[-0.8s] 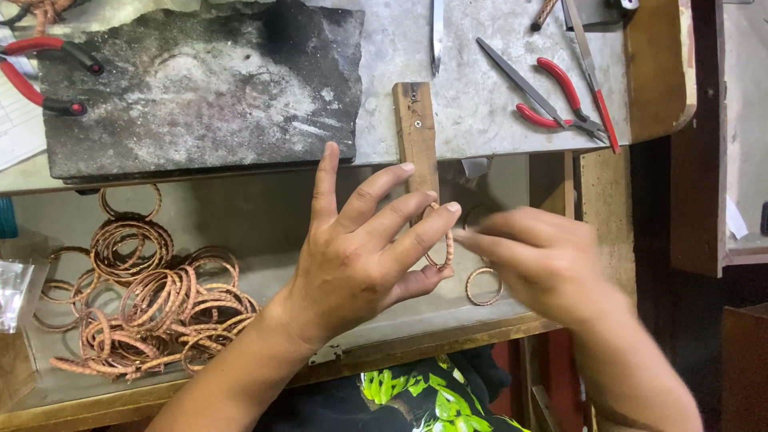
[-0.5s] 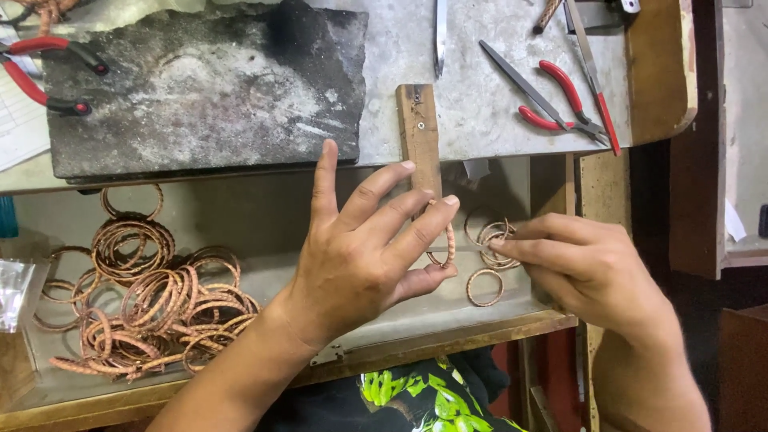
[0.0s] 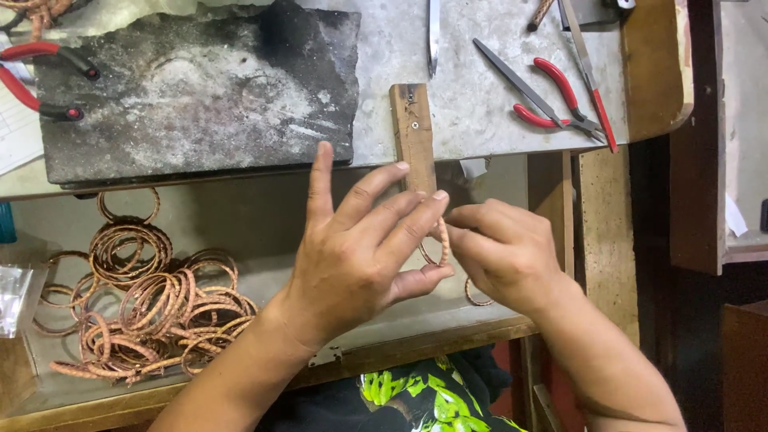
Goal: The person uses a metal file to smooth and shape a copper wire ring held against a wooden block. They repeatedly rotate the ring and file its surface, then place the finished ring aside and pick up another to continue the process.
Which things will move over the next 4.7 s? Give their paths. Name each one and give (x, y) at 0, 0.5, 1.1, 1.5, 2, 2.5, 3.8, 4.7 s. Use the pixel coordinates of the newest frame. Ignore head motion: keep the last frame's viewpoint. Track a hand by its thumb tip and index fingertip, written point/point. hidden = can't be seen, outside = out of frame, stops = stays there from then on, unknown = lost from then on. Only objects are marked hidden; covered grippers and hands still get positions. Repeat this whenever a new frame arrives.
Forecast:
left hand: (460, 265)/(442, 197) (458, 254)/(447, 194) (458, 264)/(447, 198) (463, 269)/(448, 198) (460, 266)/(444, 194) (462, 264)/(441, 191) (465, 274)/(446, 196) (469, 279)/(451, 196)
right hand: (450, 232)/(439, 228) (459, 224)/(445, 234) (514, 249)/(490, 238) (480, 238)/(456, 232) (472, 239)/(452, 234) (479, 226)/(453, 222) (460, 241)/(446, 230) (457, 237)/(449, 235)

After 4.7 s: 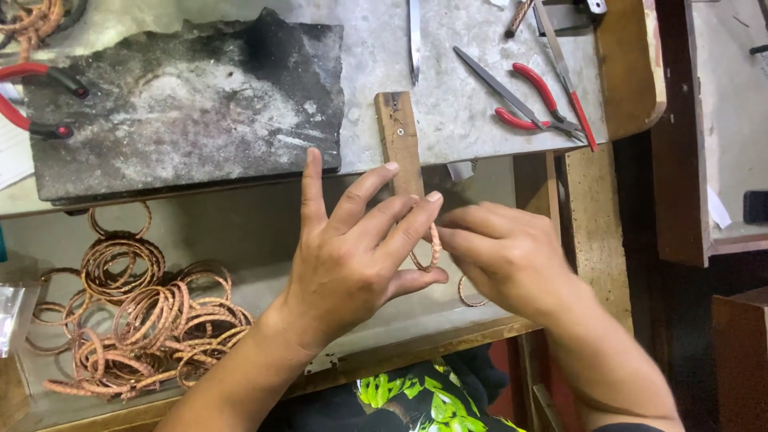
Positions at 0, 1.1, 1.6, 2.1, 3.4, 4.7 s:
left hand: (457, 278)/(436, 198) (442, 267)/(422, 194) (455, 281)/(434, 211) stops
right hand: (445, 238)/(438, 237) (436, 232)/(426, 227) (503, 240)/(478, 232) (495, 261)/(471, 250) (446, 240)/(447, 251) (463, 252)/(445, 242)

